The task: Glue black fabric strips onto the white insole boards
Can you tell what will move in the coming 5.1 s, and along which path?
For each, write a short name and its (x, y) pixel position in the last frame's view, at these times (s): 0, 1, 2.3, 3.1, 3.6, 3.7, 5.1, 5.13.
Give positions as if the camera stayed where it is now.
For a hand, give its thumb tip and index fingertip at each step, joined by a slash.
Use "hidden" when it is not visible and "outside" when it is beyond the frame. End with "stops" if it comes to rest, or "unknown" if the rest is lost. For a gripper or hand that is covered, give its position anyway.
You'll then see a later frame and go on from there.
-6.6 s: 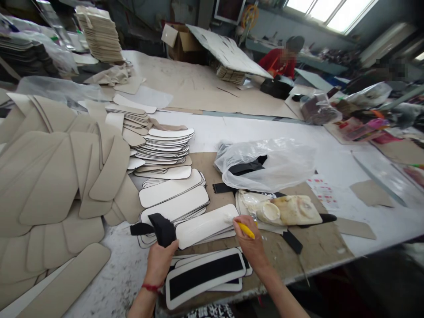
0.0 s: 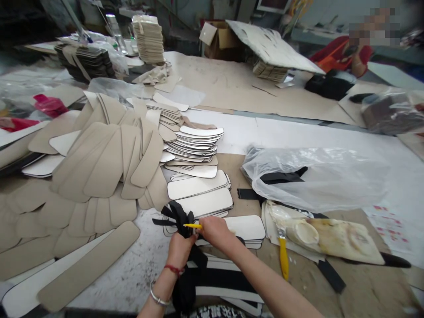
yellow-handled glue brush: (197, 226) (204, 228) (235, 235) (262, 223) (286, 316) (298, 315) (277, 286) (269, 287)
bundle of black fabric strips: hidden (180, 225) (181, 223) (181, 222) (184, 222) (183, 222) (167, 265) (170, 263)
black fabric strip: (211, 242) (215, 242) (221, 239) (226, 230) (232, 255) (228, 265) (212, 297) (212, 299)
right hand: (199, 231)/(203, 229) (206, 231)/(208, 229) (237, 240)/(239, 239) (256, 226)/(259, 226) (269, 294)/(257, 287) (270, 313)/(255, 305) (231, 290)/(229, 270) (228, 291)/(227, 267)

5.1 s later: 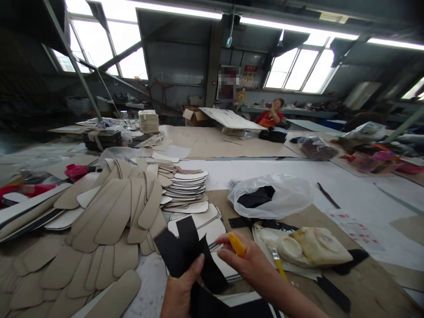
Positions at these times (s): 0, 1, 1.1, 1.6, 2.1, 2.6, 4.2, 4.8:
yellow-handled glue brush: (238, 246) (221, 264) (215, 260) (208, 259) (205, 258) (204, 257) (255, 247) (266, 246)
bundle of black fabric strips: (184, 253) (177, 260) (177, 260) (181, 258) (183, 259) (186, 259) (191, 258) (194, 255)
black fabric strip: (212, 270) (231, 278) (223, 275) (226, 273) (226, 271) (227, 272) (226, 263) (228, 259)
right hand: (218, 252)/(217, 247) (222, 266)/(222, 269) (215, 263)/(216, 265) (209, 263)/(210, 263) (208, 261)/(209, 260) (208, 261)/(209, 259) (251, 254)/(253, 252) (258, 249)/(261, 252)

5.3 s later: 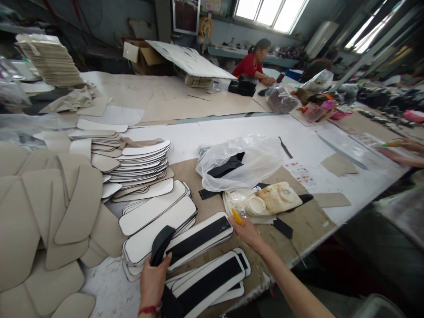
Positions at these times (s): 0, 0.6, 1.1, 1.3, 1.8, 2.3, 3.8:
yellow-handled glue brush: (238, 218) (232, 228) (246, 224) (248, 231) (252, 249) (255, 253) (258, 253)
bundle of black fabric strips: (160, 248) (160, 250) (138, 268) (122, 283) (99, 312) outside (117, 310)
white insole board: (199, 238) (198, 239) (194, 252) (190, 263) (182, 289) (180, 299) (201, 294)
black fabric strip: (199, 238) (199, 239) (195, 249) (192, 259) (186, 279) (183, 287) (202, 285)
left hand: (170, 252)/(161, 255) (169, 252)/(162, 254) (154, 267)/(152, 264) (145, 279)/(147, 273) (126, 302)/(131, 280) (120, 316)/(123, 286) (147, 305)/(138, 279)
right hand: (230, 217)/(232, 228) (229, 225)/(231, 225) (231, 230)/(236, 228) (230, 237)/(237, 236) (232, 256)/(238, 252) (235, 260)/(240, 259) (242, 259)/(247, 269)

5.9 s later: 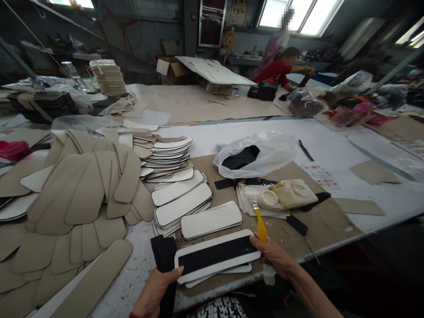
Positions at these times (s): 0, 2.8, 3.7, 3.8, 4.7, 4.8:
yellow-handled glue brush: (262, 232) (302, 203) (214, 222) (221, 218) (244, 216) (238, 220)
bundle of black fabric strips: (165, 258) (173, 224) stops
left hand: (183, 263)/(183, 256) (186, 227)/(181, 239) (183, 229)/(179, 239) (183, 229)/(179, 239) (183, 230)/(181, 234) (183, 230)/(182, 234)
right hand: (250, 236)/(253, 245) (294, 196)/(292, 198) (209, 219)/(209, 220) (217, 216)/(217, 217) (240, 215)/(236, 210) (233, 218)/(229, 214)

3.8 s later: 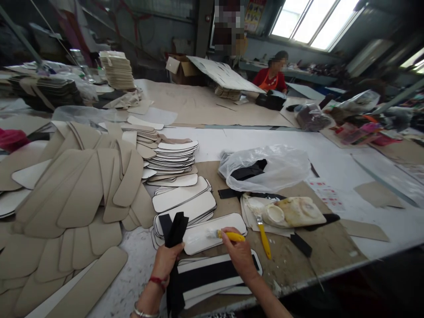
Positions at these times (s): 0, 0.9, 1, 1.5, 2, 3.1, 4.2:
yellow-handled glue brush: (227, 235) (252, 236) (246, 239) (226, 248) (227, 244) (206, 270) (221, 245)
bundle of black fabric strips: (174, 236) (172, 237) (174, 236) (176, 239) (170, 242) (174, 257) (163, 258)
black fabric strip: hidden hidden hidden hidden hidden (190, 303) (217, 250)
left hand: (185, 242)/(180, 254) (184, 243)/(182, 246) (184, 243)/(182, 246) (185, 244)/(183, 248) (182, 245)/(177, 253) (191, 253)/(195, 250) (181, 250)/(182, 257)
right hand: (223, 233)/(222, 232) (248, 234)/(244, 227) (240, 237)/(236, 231) (223, 246)/(216, 239) (223, 242)/(220, 238) (210, 272)/(202, 273) (220, 249)/(219, 255)

